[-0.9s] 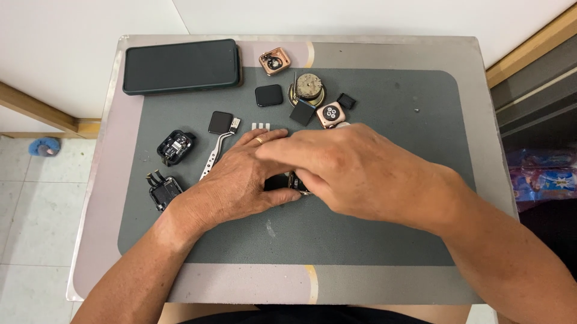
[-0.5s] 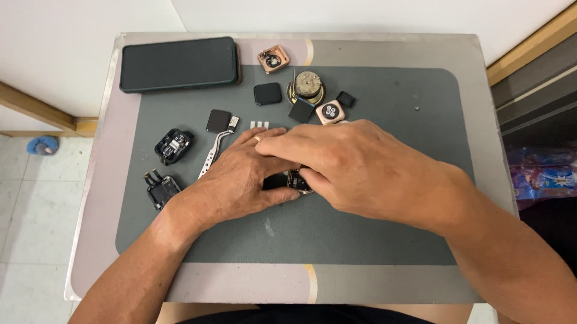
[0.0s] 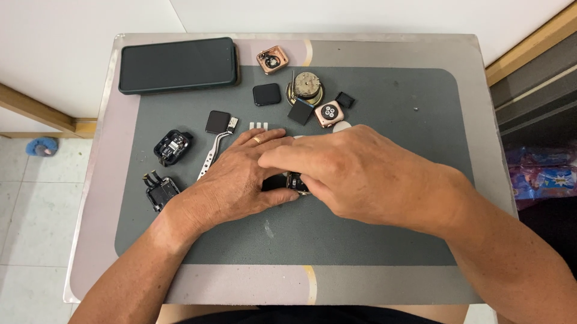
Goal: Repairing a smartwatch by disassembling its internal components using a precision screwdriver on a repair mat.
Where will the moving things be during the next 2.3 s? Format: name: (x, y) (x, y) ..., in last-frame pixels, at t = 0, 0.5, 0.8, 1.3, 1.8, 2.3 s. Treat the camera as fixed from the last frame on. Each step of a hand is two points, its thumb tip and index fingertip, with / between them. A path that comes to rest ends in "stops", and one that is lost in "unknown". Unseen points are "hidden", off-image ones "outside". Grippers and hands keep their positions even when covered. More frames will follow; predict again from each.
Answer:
right hand: (309, 166)/(269, 164) (296, 152)/(268, 144) (296, 150)/(266, 149) (307, 164)/(264, 136) (289, 161)/(275, 155) (285, 161)/(256, 141)

